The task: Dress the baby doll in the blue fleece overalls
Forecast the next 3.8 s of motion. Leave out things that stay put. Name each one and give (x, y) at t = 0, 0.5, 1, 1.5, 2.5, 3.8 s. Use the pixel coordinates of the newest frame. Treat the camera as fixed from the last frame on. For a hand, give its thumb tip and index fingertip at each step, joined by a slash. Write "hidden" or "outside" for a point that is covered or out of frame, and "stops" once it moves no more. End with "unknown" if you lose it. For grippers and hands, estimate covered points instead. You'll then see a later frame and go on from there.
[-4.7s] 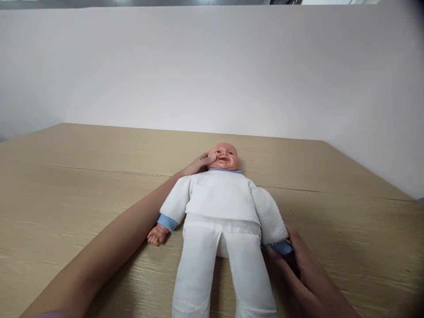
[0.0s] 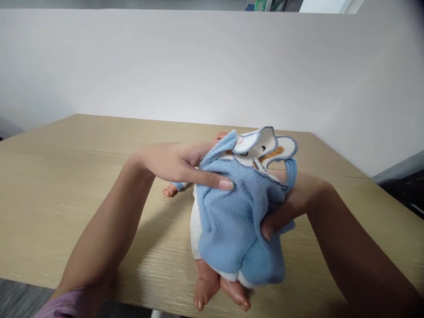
blue fleece overalls: (242, 212) (240, 202) (250, 195) (253, 184) (223, 243) (221, 273)
left hand: (229, 202)/(221, 182) (223, 197)/(206, 189) (226, 192)/(217, 164) (238, 198)/(228, 189) (210, 228)/(211, 234) (198, 263)/(199, 261)
right hand: (264, 235)/(258, 227) (267, 217)/(237, 203) (263, 181)/(241, 170) (284, 206)/(266, 206) (225, 234)/(221, 222) (222, 265)/(220, 258)

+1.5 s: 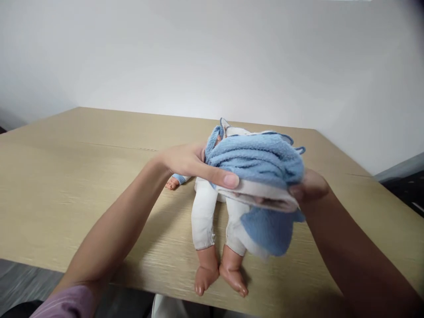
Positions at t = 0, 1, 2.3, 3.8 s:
blue fleece overalls: (257, 177) (224, 235) (221, 263) (234, 232)
left hand: (241, 189)/(231, 182) (211, 220)/(212, 226) (199, 253)/(199, 251) (211, 208)/(203, 178)
right hand: (287, 198)/(268, 199) (226, 226)/(222, 215) (223, 255)/(220, 248) (250, 218)/(242, 204)

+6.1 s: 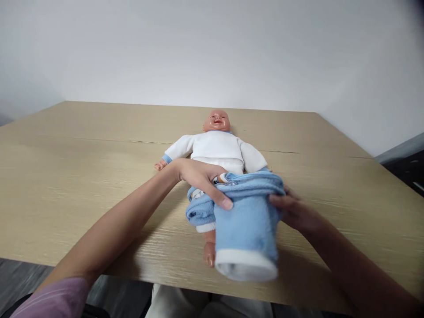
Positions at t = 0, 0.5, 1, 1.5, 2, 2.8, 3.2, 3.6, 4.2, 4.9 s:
blue fleece overalls: (241, 215) (242, 213) (238, 201) (234, 196) (233, 196) (238, 236) (235, 238) (233, 228) (232, 214) (216, 202)
left hand: (229, 215)/(237, 212) (235, 213)/(243, 211) (240, 206)/(253, 201) (218, 208)/(235, 198) (240, 200)/(245, 195) (233, 235)/(237, 209) (229, 239)/(239, 210) (228, 241)/(238, 204) (218, 233)/(221, 212) (197, 188)/(202, 180)
right hand: (262, 201)/(248, 194) (269, 219)/(242, 204) (282, 196)/(266, 224) (267, 201)/(250, 201) (249, 181)/(244, 178) (258, 250)/(262, 240) (247, 253)/(248, 229) (239, 241)/(249, 226) (251, 230)/(247, 212) (247, 188)/(240, 182)

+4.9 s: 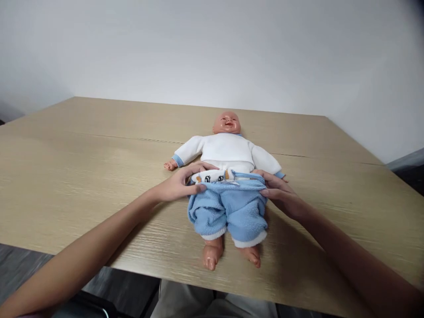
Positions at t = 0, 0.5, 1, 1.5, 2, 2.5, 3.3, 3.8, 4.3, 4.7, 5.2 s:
blue fleece overalls: (227, 203) (229, 207) (230, 202) (230, 194) (224, 190) (222, 193) (224, 194) (224, 192) (224, 189) (222, 190) (221, 184)
left hand: (210, 189)/(214, 181) (206, 189)/(202, 187) (207, 171)/(200, 175) (214, 163)/(205, 166) (215, 155)/(212, 158) (209, 158)/(203, 166) (198, 167)/(197, 167) unknown
right hand: (259, 191)/(251, 184) (251, 189)/(249, 186) (255, 185)/(255, 187) (251, 170)/(251, 168) (245, 162)/(246, 165) (247, 161)/(242, 163) (255, 184)/(246, 174) unknown

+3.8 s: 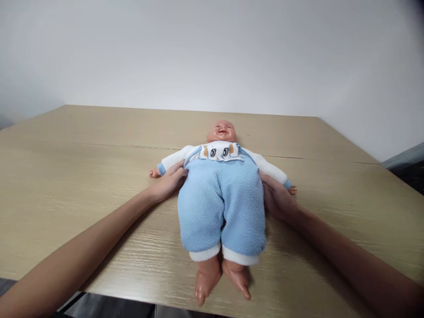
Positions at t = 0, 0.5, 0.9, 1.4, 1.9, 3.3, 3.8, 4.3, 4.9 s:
blue fleece overalls: (220, 199) (220, 196) (219, 197) (217, 191) (220, 196) (219, 193) (219, 194) (216, 195) (219, 198)

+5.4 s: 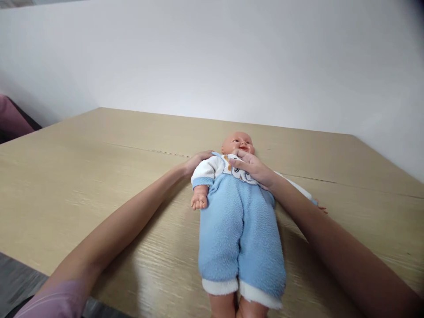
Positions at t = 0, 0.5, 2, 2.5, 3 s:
right hand: (227, 160)/(233, 162) (228, 159)/(234, 159) (240, 167)/(240, 165) (248, 163)/(252, 155) (296, 209)/(298, 189)

